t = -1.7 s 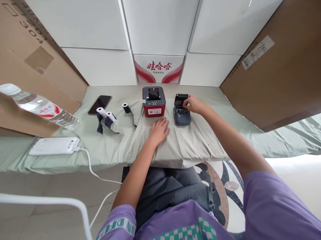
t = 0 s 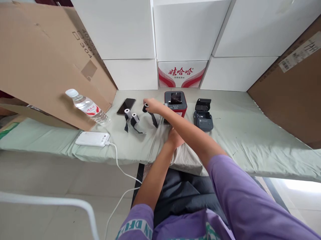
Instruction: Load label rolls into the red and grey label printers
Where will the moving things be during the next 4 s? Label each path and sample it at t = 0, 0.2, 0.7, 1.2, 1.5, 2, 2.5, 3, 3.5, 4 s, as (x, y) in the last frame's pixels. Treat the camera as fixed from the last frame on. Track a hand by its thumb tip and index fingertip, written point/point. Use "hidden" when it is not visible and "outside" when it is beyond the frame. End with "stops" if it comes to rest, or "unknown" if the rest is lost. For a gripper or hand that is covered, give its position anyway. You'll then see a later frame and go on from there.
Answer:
black label roll with white end: (146, 107) (153, 106) (207, 108) (202, 113) (201, 115) (202, 115) (202, 116) hidden hidden hidden
right hand: (148, 109)/(144, 106) (156, 109)/(153, 102) (209, 113)/(208, 107) (205, 116)/(202, 111) (207, 115)/(202, 114) (207, 125)/(203, 124) (205, 104)/(201, 97) (203, 112)/(201, 119) (198, 112)/(202, 123) (226, 115)/(214, 113)

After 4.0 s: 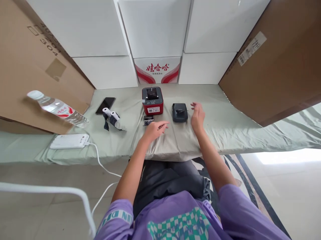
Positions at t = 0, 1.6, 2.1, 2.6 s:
left hand: (164, 123)/(167, 121) (108, 108)/(106, 105) (110, 107)/(110, 102) (138, 101)/(144, 102)
right hand: (195, 104)/(188, 104) (200, 109)/(197, 111) stops

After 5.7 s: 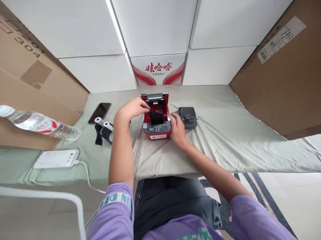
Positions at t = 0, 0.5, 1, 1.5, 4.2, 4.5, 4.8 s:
left hand: (148, 111)/(151, 111) (149, 114)/(143, 113) (147, 114)/(147, 113) (146, 114)/(146, 113) (141, 105)/(150, 112) (141, 104)/(149, 108) (141, 106)/(143, 103)
right hand: (172, 118)/(170, 114) (175, 135)/(173, 127) (162, 151)/(166, 135) (153, 169)/(152, 152) (209, 127)/(212, 119) (203, 110)/(205, 105) (199, 108)/(200, 103)

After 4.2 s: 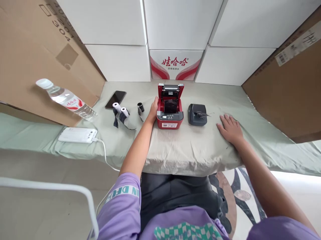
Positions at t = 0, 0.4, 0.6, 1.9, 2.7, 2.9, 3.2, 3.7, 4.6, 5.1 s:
thin black label roll: (171, 105) (171, 105) (171, 105) hidden (163, 89) (144, 86) (133, 98) (137, 104) stops
thick white label roll with black tail: (125, 113) (125, 113) (125, 113) (125, 113) (125, 113) (125, 113) (125, 113) (125, 113) (151, 82) (170, 105)
left hand: (158, 94)/(164, 103) (157, 94)/(163, 99) (157, 96)/(158, 94) unknown
right hand: (218, 124)/(221, 117) (214, 107)/(216, 102) (210, 105)/(212, 101) stops

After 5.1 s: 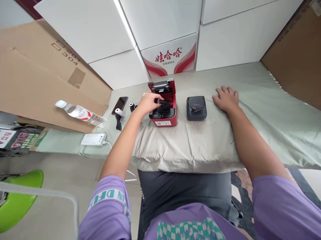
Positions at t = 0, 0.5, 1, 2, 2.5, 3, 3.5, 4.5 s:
left hand: (160, 105)/(164, 101) (161, 105)/(161, 102) (163, 107)/(162, 109) (167, 91)/(162, 107) (172, 92)/(165, 107) (192, 118)/(189, 106) (194, 113)/(187, 104) (193, 111)/(187, 107)
right hand: (213, 95)/(216, 90) (213, 95)/(216, 89) (213, 95)/(216, 89) (213, 96)/(216, 90) (212, 98)/(215, 92) (213, 99)/(215, 92) (208, 92)/(207, 89) (207, 94)/(204, 95)

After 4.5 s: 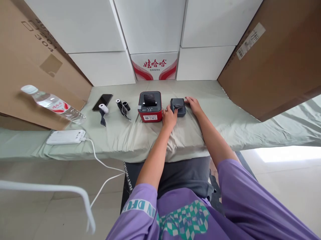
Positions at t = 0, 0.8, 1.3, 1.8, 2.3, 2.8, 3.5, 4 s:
left hand: (176, 110)/(171, 106) (175, 110)/(169, 103) (176, 109)/(171, 107) (177, 110)/(169, 106) (176, 111)/(170, 104) (173, 105)/(170, 102) (168, 104)/(171, 103) (169, 103)/(169, 100)
right hand: (186, 96)/(183, 98) (182, 100)/(183, 98) (183, 101)/(182, 99) (181, 102)/(182, 98) (182, 102)/(183, 98) (184, 101)/(181, 99) stops

